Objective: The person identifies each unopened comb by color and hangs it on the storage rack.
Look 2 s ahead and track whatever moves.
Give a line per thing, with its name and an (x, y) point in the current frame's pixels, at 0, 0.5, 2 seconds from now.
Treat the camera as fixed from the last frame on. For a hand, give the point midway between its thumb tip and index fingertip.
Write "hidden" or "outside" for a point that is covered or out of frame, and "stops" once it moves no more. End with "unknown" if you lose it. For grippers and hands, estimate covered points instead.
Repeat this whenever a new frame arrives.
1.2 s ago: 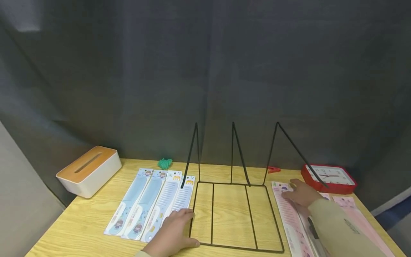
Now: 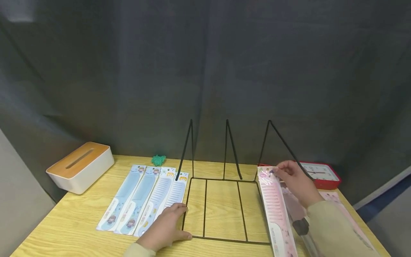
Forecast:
pink packaged wide-tooth comb: (276, 212) (235, 228) (225, 154)
right hand: (278, 169) (256, 189) (240, 123)

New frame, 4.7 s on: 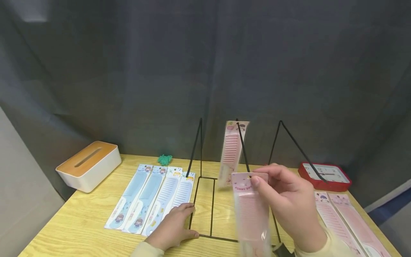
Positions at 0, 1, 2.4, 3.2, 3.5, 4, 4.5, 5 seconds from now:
pink packaged fine-tooth comb: (252, 220) (252, 217) (232, 154) stops
pink packaged wide-tooth comb: (334, 223) (334, 223) (334, 223) (334, 223) (334, 223) (323, 213) (292, 225) (280, 222)
right hand: (258, 176) (261, 174) (258, 147) (326, 195) (325, 196) (316, 178) (269, 186) (260, 182)

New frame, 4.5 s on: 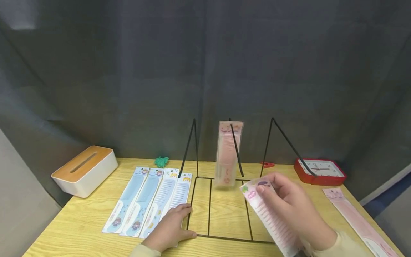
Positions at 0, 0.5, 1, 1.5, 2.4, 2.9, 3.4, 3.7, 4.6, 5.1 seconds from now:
pink packaged wide-tooth comb: (272, 220) (263, 217) (249, 194) (229, 168) (226, 156) stops
pink packaged fine-tooth comb: (353, 221) (353, 221) (353, 221) (353, 221) (353, 221) (353, 221) (336, 215) (313, 213) (260, 213) (261, 213)
right hand: (263, 184) (253, 180) (244, 149) (241, 140) (317, 180) (338, 192) (341, 193) (306, 180) (252, 177) (254, 174)

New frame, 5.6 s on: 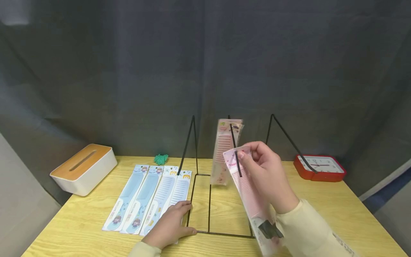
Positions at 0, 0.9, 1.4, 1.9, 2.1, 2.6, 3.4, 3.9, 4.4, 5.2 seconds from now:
pink packaged fine-tooth comb: (252, 200) (226, 156) stops
blue packaged wide-tooth comb: (179, 196) (179, 196) (179, 196) (179, 196) (179, 196) (179, 196) (179, 196) (179, 206) (172, 209) (182, 217)
right hand: (245, 152) (241, 132) (245, 167) (256, 197) (262, 205) (268, 220) stops

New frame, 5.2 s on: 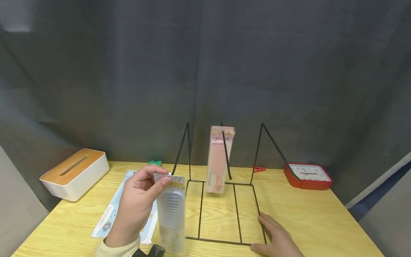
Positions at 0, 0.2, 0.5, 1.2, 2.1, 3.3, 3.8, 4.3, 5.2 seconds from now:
blue packaged wide-tooth comb: (171, 214) (176, 211) (172, 212) (178, 216) (187, 157) stops
blue packaged wide-tooth comb: (151, 220) (151, 220) (151, 220) (151, 220) (151, 220) (161, 211) (144, 210) (172, 228) (185, 175)
left hand: (175, 176) (177, 174) (177, 173) (184, 174) (183, 140) (169, 184) (150, 172) (175, 188) (185, 142)

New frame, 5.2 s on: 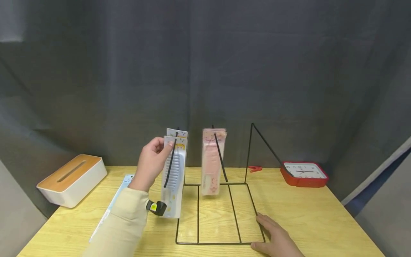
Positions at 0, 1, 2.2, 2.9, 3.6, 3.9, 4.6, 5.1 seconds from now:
blue packaged wide-tooth comb: (173, 176) (180, 162) stops
blue packaged fine-tooth comb: (141, 188) (141, 188) (142, 209) (147, 230) (160, 227) (164, 216) (175, 168) (171, 159)
left hand: (179, 144) (155, 181) (157, 196) (170, 196) (178, 188) (182, 176) (186, 153) (170, 171)

